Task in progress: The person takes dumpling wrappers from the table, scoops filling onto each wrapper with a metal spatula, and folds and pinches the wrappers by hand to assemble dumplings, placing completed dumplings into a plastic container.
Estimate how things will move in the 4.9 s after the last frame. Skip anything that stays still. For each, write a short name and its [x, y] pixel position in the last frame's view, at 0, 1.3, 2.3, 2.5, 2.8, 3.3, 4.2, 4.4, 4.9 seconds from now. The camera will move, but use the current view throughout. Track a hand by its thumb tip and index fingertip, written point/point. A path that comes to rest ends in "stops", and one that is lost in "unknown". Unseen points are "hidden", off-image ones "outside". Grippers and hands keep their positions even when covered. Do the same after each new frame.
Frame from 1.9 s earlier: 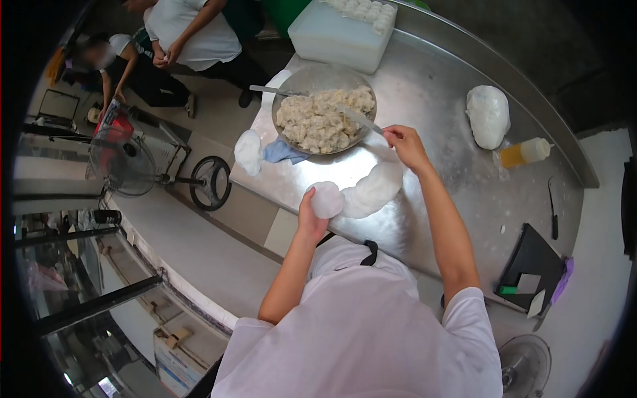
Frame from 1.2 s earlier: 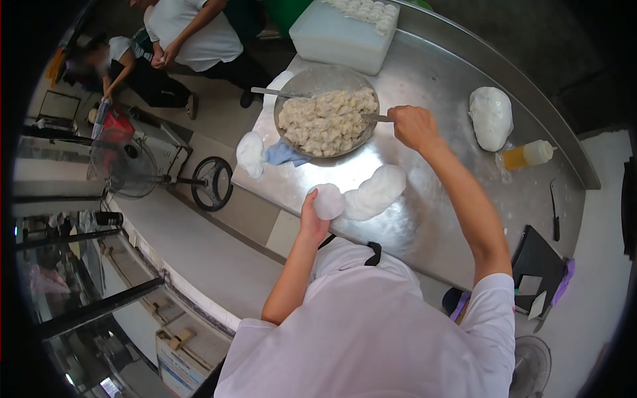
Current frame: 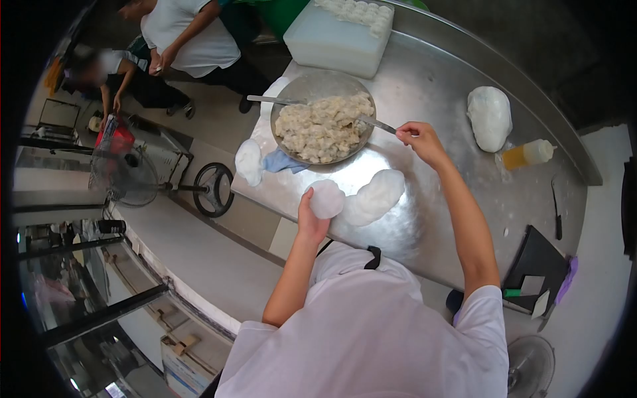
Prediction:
round white dumpling wrapper: [326, 199] [339, 181] [330, 176] [330, 175] [335, 177] [330, 185] [320, 195] [325, 189] [326, 189]
flat metal spatula: [380, 125] [372, 171] [350, 192] [362, 183] [361, 182] [383, 168] [376, 127] [380, 122] [371, 130]
left hand: [310, 187]/[325, 181] [306, 163]/[342, 154] [299, 181]/[322, 153] [298, 180]/[320, 152] [300, 178]/[326, 153] [294, 179]/[328, 163] [288, 186]/[318, 175] [293, 179]/[325, 170] unknown
right hand: [397, 132]/[398, 134] [416, 174]/[401, 165] [386, 227]/[374, 209] [396, 225]/[386, 204] [399, 219]/[387, 200] [416, 189]/[406, 176] [406, 129]/[399, 127] [409, 126]/[403, 125] [395, 128]/[387, 127]

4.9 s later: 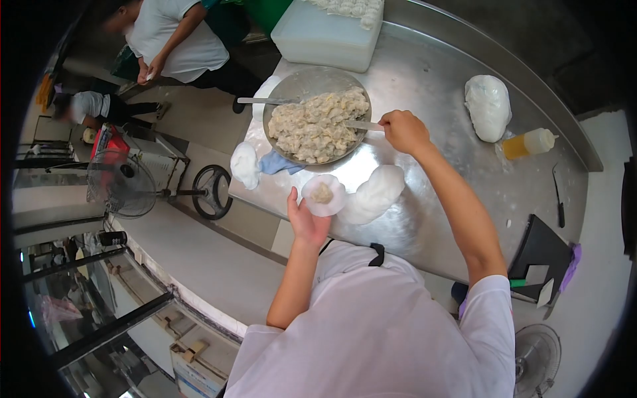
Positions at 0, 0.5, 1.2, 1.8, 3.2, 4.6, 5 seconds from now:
round white dumpling wrapper: [323, 191] [324, 190] [329, 171] [324, 173] [327, 180] [500, 330] [489, 352]
flat metal spatula: [367, 126] [376, 119] [353, 168] [366, 173] [357, 183] hidden hidden
right hand: [392, 124]/[383, 123] [399, 124]/[392, 123] [386, 172]/[377, 170] [419, 187]/[399, 176] [400, 193]/[387, 185] [487, 346]/[502, 347] [481, 360]/[486, 361]

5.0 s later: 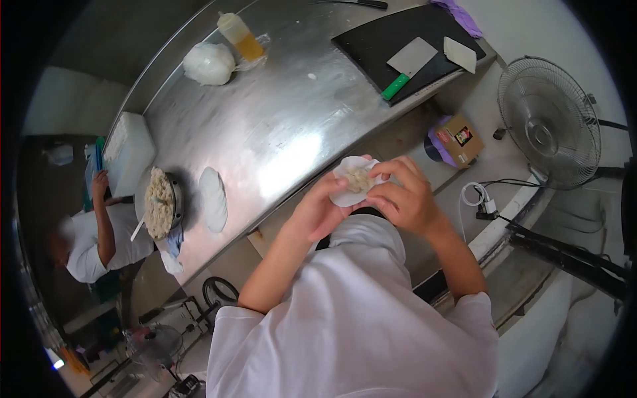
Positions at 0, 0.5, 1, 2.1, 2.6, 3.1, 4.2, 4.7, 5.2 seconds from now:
round white dumpling wrapper: [356, 180] [310, 246] [334, 275] [336, 273] [335, 283] [329, 286] [331, 278] [330, 289] [332, 301]
left hand: [338, 167]/[366, 157] [329, 249]/[327, 226] [350, 274]/[340, 256] [343, 281]/[327, 261] [346, 292]/[326, 268] [333, 296]/[320, 268] [343, 297]/[337, 298] [345, 286]/[325, 262] [344, 307]/[320, 278]
right hand: [373, 197]/[376, 192] [320, 243]/[321, 239] [342, 273]/[343, 269] [356, 268]/[355, 257] [355, 274]/[354, 264] [350, 280]/[353, 271] [353, 263]/[349, 255] [357, 285]/[353, 273] [355, 295]/[353, 279]

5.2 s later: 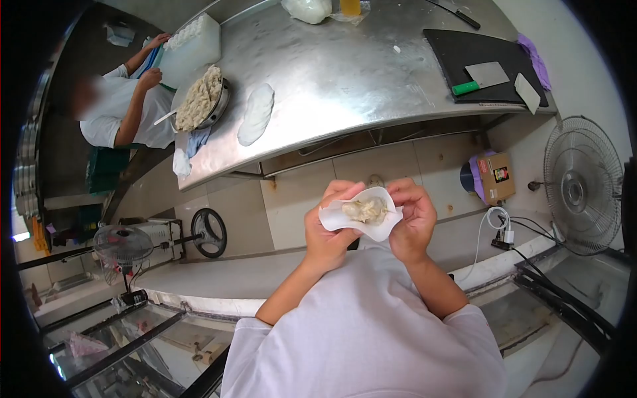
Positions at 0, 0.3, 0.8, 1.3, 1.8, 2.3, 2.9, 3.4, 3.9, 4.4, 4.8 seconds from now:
round white dumpling wrapper: [362, 213] [361, 218] [359, 225] [358, 238] [353, 223] [356, 229] [354, 237] [361, 228] [359, 228] [365, 230] [363, 232]
left hand: [371, 227]/[359, 183] [372, 236]/[363, 193] [371, 245]/[373, 202] [371, 256]/[377, 215] [365, 235]/[357, 196] [365, 244]/[364, 209] [363, 250]/[368, 218] [362, 242]/[353, 207] [363, 241]/[362, 208] [366, 241]/[370, 212] [363, 243]/[370, 215]
right hand: [395, 207]/[395, 195] [387, 221]/[393, 209] [388, 223]/[393, 208] [385, 229]/[388, 202] [383, 219]/[389, 210] [379, 233]/[388, 214] [375, 235]/[378, 215] [379, 228]/[385, 216] [380, 224]/[382, 213] [384, 226]/[392, 217] [387, 227]/[389, 211]

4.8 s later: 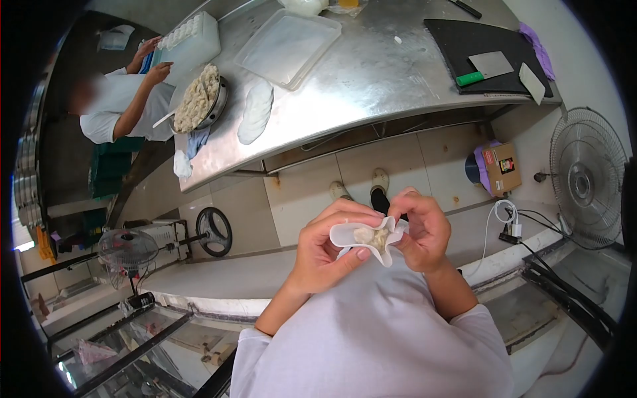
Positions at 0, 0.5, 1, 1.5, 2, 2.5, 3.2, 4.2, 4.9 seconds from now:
round white dumpling wrapper: [370, 237] [366, 230] [366, 224] [365, 230] [365, 223] [366, 221] [366, 219] [363, 211] [363, 216]
left hand: [370, 248]/[377, 219] [365, 238]/[360, 204] [365, 234]/[367, 206] [362, 238]/[372, 212] [356, 227]/[355, 198] [365, 234]/[363, 202] [371, 248]/[350, 201] [362, 224]/[353, 197] [358, 227]/[363, 201]
right hand: [395, 231]/[397, 213] [386, 229]/[390, 213] [381, 225]/[389, 214] [374, 231]/[380, 203] [380, 220]/[386, 210] [377, 225]/[387, 208] [381, 216]/[387, 206] [379, 212]/[383, 204] [376, 213]/[385, 193]

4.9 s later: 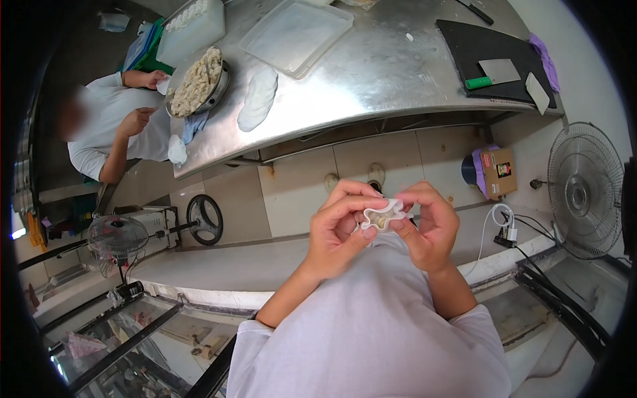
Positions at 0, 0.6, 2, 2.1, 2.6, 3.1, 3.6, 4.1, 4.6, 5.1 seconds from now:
round white dumpling wrapper: [381, 215] [381, 205] [381, 205] [382, 204] [383, 207] [378, 199] [380, 202] [380, 206] [378, 210] [371, 197]
left hand: [375, 226]/[382, 199] [373, 215]/[369, 190] [375, 220]/[368, 196] [378, 216]/[373, 194] [373, 215]/[375, 192] [370, 211]/[365, 196] [375, 217]/[373, 199] [367, 210]/[369, 200] [352, 190]/[393, 186] [367, 206]/[371, 154]
right hand: [395, 213]/[404, 192] [392, 208]/[399, 201] [389, 204]/[397, 196] [389, 203]/[396, 196] [390, 205]/[397, 197] [384, 200]/[392, 196] [381, 207]/[386, 199] [378, 210]/[383, 206] [384, 212]/[384, 211] [380, 213]/[389, 202]

